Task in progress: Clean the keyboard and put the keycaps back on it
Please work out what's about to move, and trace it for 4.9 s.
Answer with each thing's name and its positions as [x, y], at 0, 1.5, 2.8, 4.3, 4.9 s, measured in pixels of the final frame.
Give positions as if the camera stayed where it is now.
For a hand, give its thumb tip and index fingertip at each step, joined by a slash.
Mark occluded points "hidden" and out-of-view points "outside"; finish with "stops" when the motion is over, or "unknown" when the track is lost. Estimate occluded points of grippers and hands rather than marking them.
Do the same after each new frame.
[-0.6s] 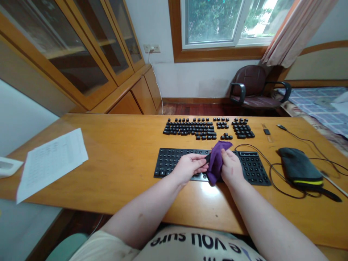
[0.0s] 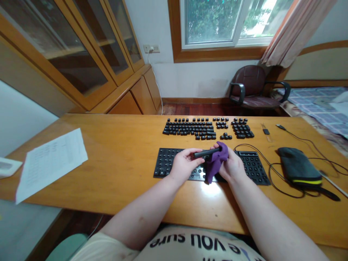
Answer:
long black spacebar keycap: [207, 153] [207, 156] [207, 165] [205, 156] [207, 154]
purple cleaning cloth: [216, 162] [209, 169] [214, 171] [209, 174] [215, 173]
left hand: [205, 160]/[201, 151] [209, 164]/[206, 153] [207, 163]/[205, 155] [202, 163]/[205, 152] [197, 158]/[204, 152]
right hand: [223, 144]/[216, 147] [208, 157]/[206, 155] [213, 152]/[212, 149] [206, 159]/[205, 158] [220, 150]/[216, 147]

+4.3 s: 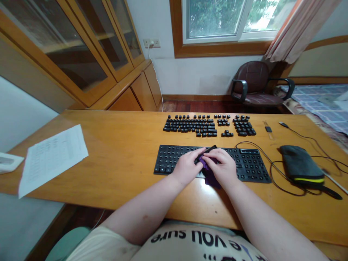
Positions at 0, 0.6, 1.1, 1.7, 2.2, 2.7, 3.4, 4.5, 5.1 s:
long black spacebar keycap: [206, 153] [207, 151] [205, 146] [208, 148] [195, 147] [194, 151] [188, 172] stops
purple cleaning cloth: [209, 171] [215, 170] [215, 168] [215, 167] [211, 167] [211, 165] [210, 159] stops
left hand: [202, 160]/[206, 149] [197, 155]/[205, 149] [196, 151]/[194, 137] [199, 153]/[202, 148] [204, 157]/[201, 150] [186, 152]/[180, 136] [177, 175]/[181, 169] stops
right hand: [206, 156]/[206, 156] [221, 147]/[217, 144] [215, 150]/[216, 143] [219, 146]/[221, 137] [205, 157]/[207, 151] [205, 159]/[204, 155] [202, 176]/[203, 175] [201, 174]/[202, 174] [200, 172]/[201, 173]

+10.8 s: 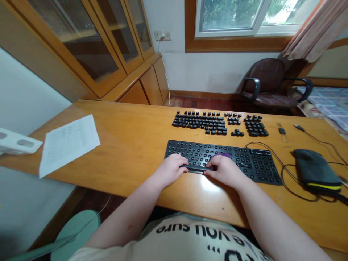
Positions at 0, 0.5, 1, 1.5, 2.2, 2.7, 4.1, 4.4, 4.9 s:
long black spacebar keycap: [196, 168] [198, 161] [206, 154] [200, 157] [194, 168] stops
left hand: [188, 170]/[189, 165] [189, 167]/[191, 161] [203, 169]/[204, 161] [192, 163]/[191, 147] [184, 170]/[186, 164] [186, 170]/[186, 165] [185, 166]/[187, 164] stops
right hand: [206, 172]/[207, 170] [209, 161]/[209, 157] [206, 164]/[203, 159] [208, 165]/[201, 157] [208, 171]/[203, 168] [208, 172]/[203, 170] [207, 168]/[203, 167] stops

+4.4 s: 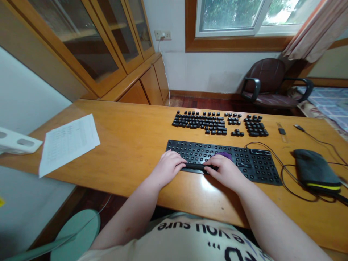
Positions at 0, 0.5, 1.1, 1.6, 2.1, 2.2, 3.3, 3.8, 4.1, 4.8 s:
purple cleaning cloth: [224, 157] [224, 157] [224, 157] [224, 157] [224, 157] [224, 157] [224, 157] [219, 163] [220, 164] [223, 156]
left hand: [185, 165]/[187, 164] [185, 164]/[187, 164] [185, 167]/[187, 165] [185, 168]/[187, 166] [185, 168]/[187, 166] [185, 168]/[187, 166] [184, 172]/[187, 162] [184, 173]/[186, 162] [179, 171]/[182, 155] [176, 167]/[177, 165]
right hand: [206, 167]/[203, 166] [206, 168]/[203, 167] [206, 171]/[202, 168] [205, 172]/[202, 169] [205, 171]/[202, 169] [205, 171]/[202, 169] [205, 173]/[202, 168] [215, 157]/[212, 159] [218, 154]/[216, 157] [203, 171]/[204, 170]

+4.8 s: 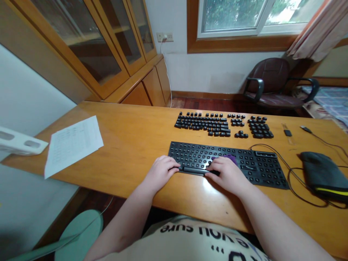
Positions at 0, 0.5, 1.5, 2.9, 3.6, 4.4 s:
long black spacebar keycap: [197, 170] [197, 170] [199, 171] [203, 164] [198, 169] [198, 170]
left hand: [179, 169]/[180, 167] [177, 170]/[178, 166] [191, 173]/[192, 168] [200, 173]/[204, 160] [188, 171]/[190, 164] [187, 168]/[189, 165]
right hand: [207, 174]/[207, 172] [207, 174]/[209, 173] [209, 174]/[209, 174] [210, 170]/[204, 166] [211, 173]/[209, 169] [210, 172]/[208, 171]

